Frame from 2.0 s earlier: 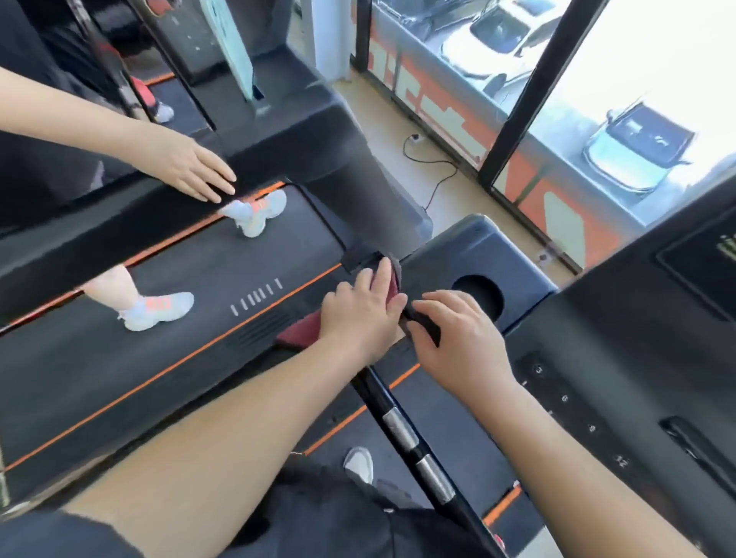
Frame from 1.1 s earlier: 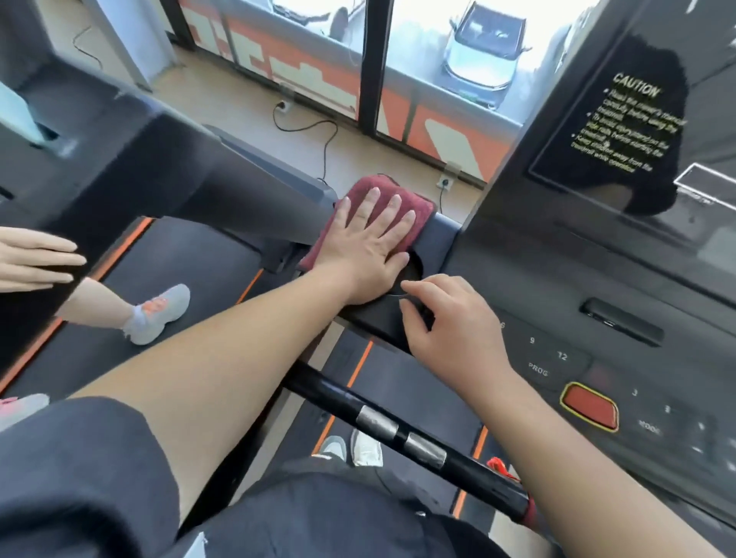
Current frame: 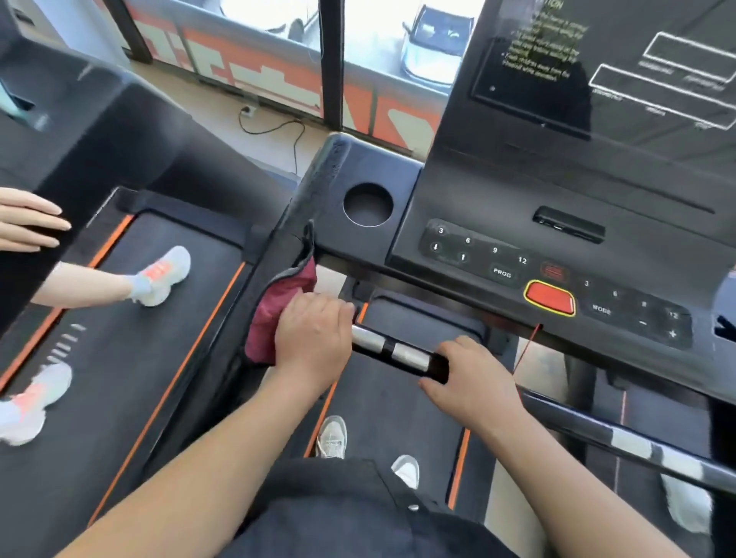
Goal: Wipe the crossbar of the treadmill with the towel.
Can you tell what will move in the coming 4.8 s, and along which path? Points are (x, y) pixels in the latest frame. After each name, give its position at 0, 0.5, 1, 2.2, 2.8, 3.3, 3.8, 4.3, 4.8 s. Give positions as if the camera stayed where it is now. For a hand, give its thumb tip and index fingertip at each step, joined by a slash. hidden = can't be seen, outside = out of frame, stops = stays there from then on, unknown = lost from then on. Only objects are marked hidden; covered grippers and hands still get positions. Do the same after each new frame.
maroon and dark gray towel: (279, 308) (297, 322) (333, 333) (406, 351) (360, 331) (326, 326) (374, 341) (321, 340) (321, 333)
left hand: (342, 308)/(339, 318) (357, 310)/(347, 325) (396, 337)/(388, 341) (443, 368)/(441, 361) (365, 321)/(352, 332) (375, 327)/(364, 343) (317, 351)/(332, 346) (273, 359)/(291, 349) (262, 363)/(282, 354)
right hand: (416, 377)/(434, 360) (423, 378)/(445, 365) (436, 392)/(444, 363) (456, 382)/(466, 366) (456, 382)/(465, 364) (438, 379)/(450, 345) (351, 374)/(379, 332) (322, 289)/(324, 292) (321, 302)/(317, 297)

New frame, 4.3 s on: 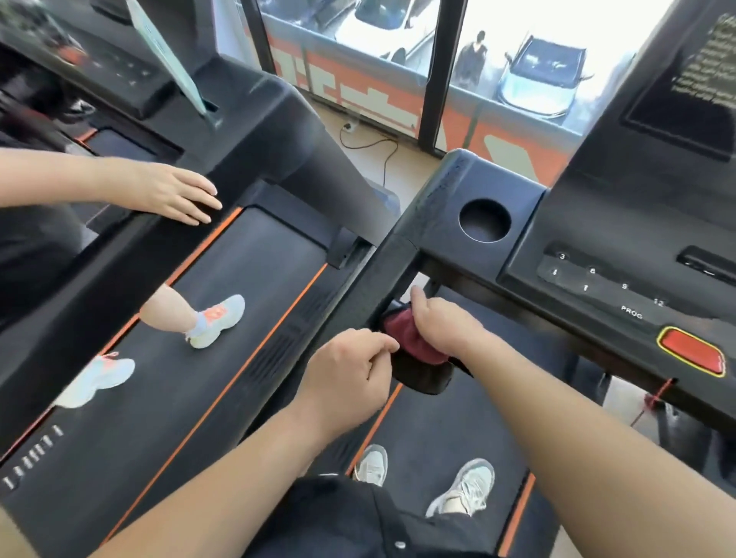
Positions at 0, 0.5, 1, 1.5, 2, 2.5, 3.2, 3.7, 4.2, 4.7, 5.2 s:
maroon and dark gray towel: (414, 345) (415, 339) (416, 329) (419, 329) (405, 334) (410, 317) (468, 375) (556, 409) (561, 406) stops
left hand: (380, 351)/(396, 346) (371, 353)/(388, 349) (389, 380)/(392, 367) (383, 384)/(390, 365) (382, 393)/(399, 390) (445, 348)/(448, 319) (498, 354)/(468, 349) (566, 440)/(577, 406) (598, 459)/(591, 425) (608, 468)/(594, 430) (608, 462)/(588, 431)
right hand: (425, 295)/(423, 300) (420, 308)/(415, 303) (418, 337)/(439, 324) (424, 346)/(442, 330) (407, 304)/(407, 308) (465, 366)/(438, 337) (618, 471)/(634, 432) (651, 483)/(666, 463) (651, 483)/(669, 463) (652, 478)/(669, 455) (651, 480)/(672, 458)

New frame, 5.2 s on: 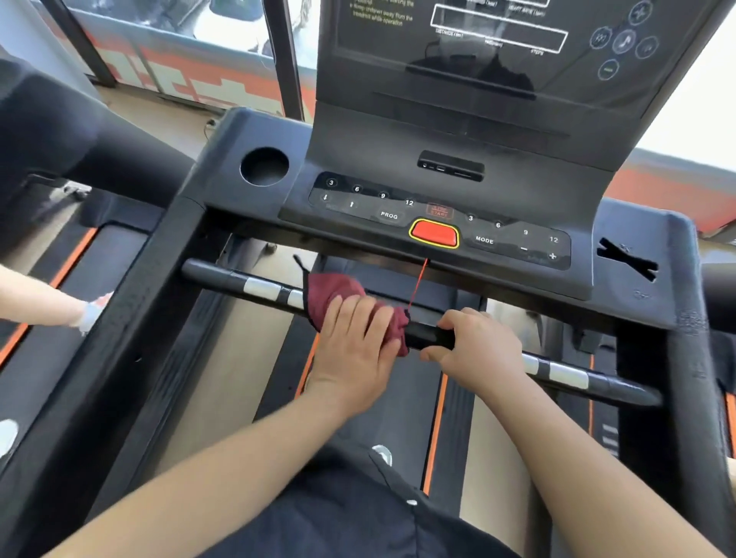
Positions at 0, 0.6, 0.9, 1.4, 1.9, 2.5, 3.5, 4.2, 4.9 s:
maroon and dark gray towel: (351, 307) (362, 304) (353, 314) (358, 306) (363, 305) (454, 319) (448, 334) (459, 328) (447, 335)
left hand: (390, 342)/(380, 324) (388, 350)/(383, 318) (348, 304)/(338, 301) (382, 323)/(371, 314) (386, 312)/(366, 316) (499, 362)/(468, 332) (502, 338)/(472, 342) (503, 358)/(493, 335) (520, 348)/(486, 342)
right hand: (420, 343)/(438, 323) (415, 345)/(436, 323) (406, 341)/(421, 327) (403, 344)/(417, 326) (461, 358)/(476, 318) (491, 368)/(502, 355) (518, 374)/(525, 356) stops

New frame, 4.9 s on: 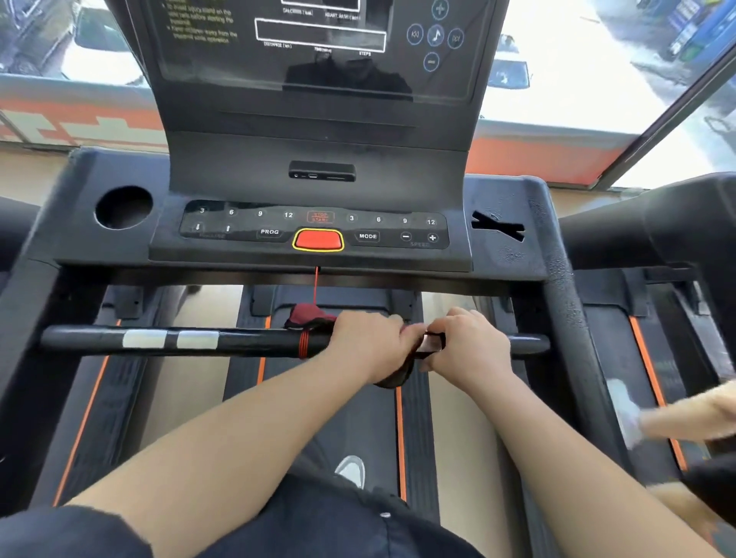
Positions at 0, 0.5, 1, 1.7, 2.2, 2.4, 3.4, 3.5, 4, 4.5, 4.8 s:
maroon and dark gray towel: (354, 336) (352, 335) (355, 334) (397, 257) (377, 344) (383, 339) (376, 340) (378, 333) (346, 341) (344, 333) (412, 351)
left hand: (420, 330)/(394, 332) (402, 331)/(400, 324) (407, 344)/(383, 330) (403, 188)/(422, 187) (374, 407)/(370, 378) (390, 364)/(383, 325) (430, 344)/(420, 343) (424, 343)/(405, 346) (367, 337)/(352, 339) (388, 348)/(375, 340) (479, 339)/(471, 343)
right hand: (425, 353)/(425, 337) (419, 357)/(425, 334) (423, 353)/(426, 330) (428, 359)/(432, 346) (429, 353)/(427, 333) (425, 354)/(427, 334) (447, 340)/(439, 341) (432, 346)/(432, 341) (423, 358)/(428, 331) (472, 355)/(485, 336) (483, 348)/(487, 339)

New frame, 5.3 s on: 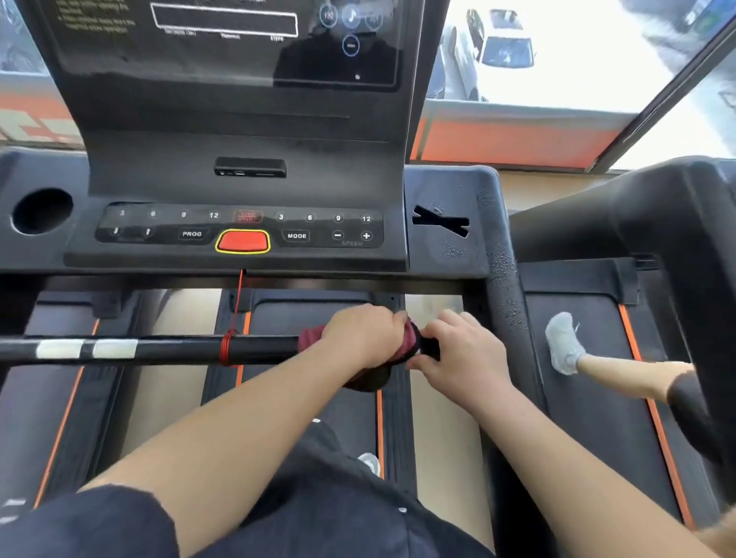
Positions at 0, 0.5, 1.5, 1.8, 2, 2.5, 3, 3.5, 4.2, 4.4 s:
maroon and dark gray towel: (362, 349) (391, 360) (400, 348) (410, 335) (431, 363) (439, 360) (443, 342) (446, 347) (447, 333) (449, 345)
left hand: (395, 319)/(389, 320) (438, 334)/(432, 328) (462, 326)/(458, 328) (482, 340)/(470, 339) (483, 327)/(459, 342) (472, 331)/(460, 340) (469, 332)/(458, 329) (473, 336)/(459, 332) (478, 340)/(460, 327) (470, 346)/(460, 329)
right hand: (407, 364)/(425, 342) (450, 355)/(440, 335) (506, 335)/(534, 351) stops

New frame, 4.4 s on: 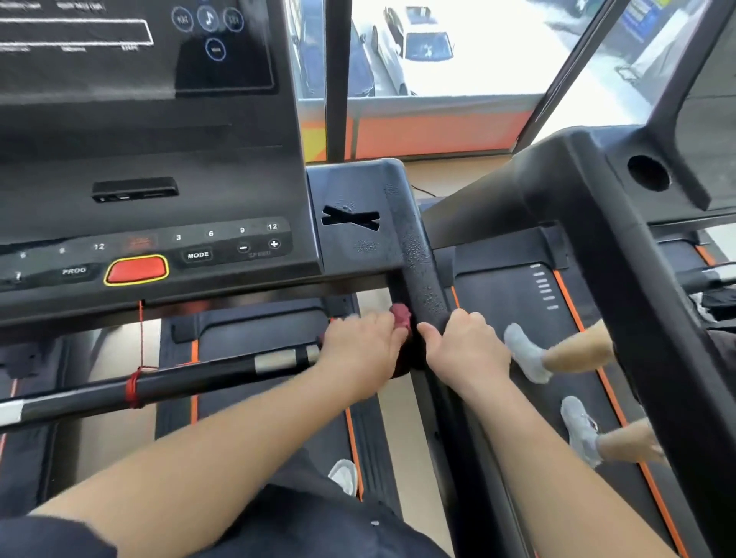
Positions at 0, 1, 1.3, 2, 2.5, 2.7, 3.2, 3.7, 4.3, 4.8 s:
maroon and dark gray towel: (377, 339) (377, 370) (372, 321) (342, 467) (402, 374) (354, 344) (354, 358) (351, 348) (256, 364) (218, 360)
left hand: (395, 336)/(387, 321) (402, 304)/(394, 318) (401, 324)/(380, 333) (377, 376)/(386, 387) (372, 342)/(377, 348) (347, 312)/(344, 287) (276, 349)/(283, 327) (229, 408)/(244, 397) (78, 386)/(98, 367) (60, 403)/(84, 394)
right hand: (425, 321)/(454, 326) (425, 318)/(454, 323) (425, 318)/(455, 322) (378, 406)/(361, 370) (410, 341)/(435, 336) (378, 335)/(378, 312) (325, 317)/(349, 342) (303, 319)/(315, 336) (204, 346)/(245, 368) (152, 371)/(170, 367)

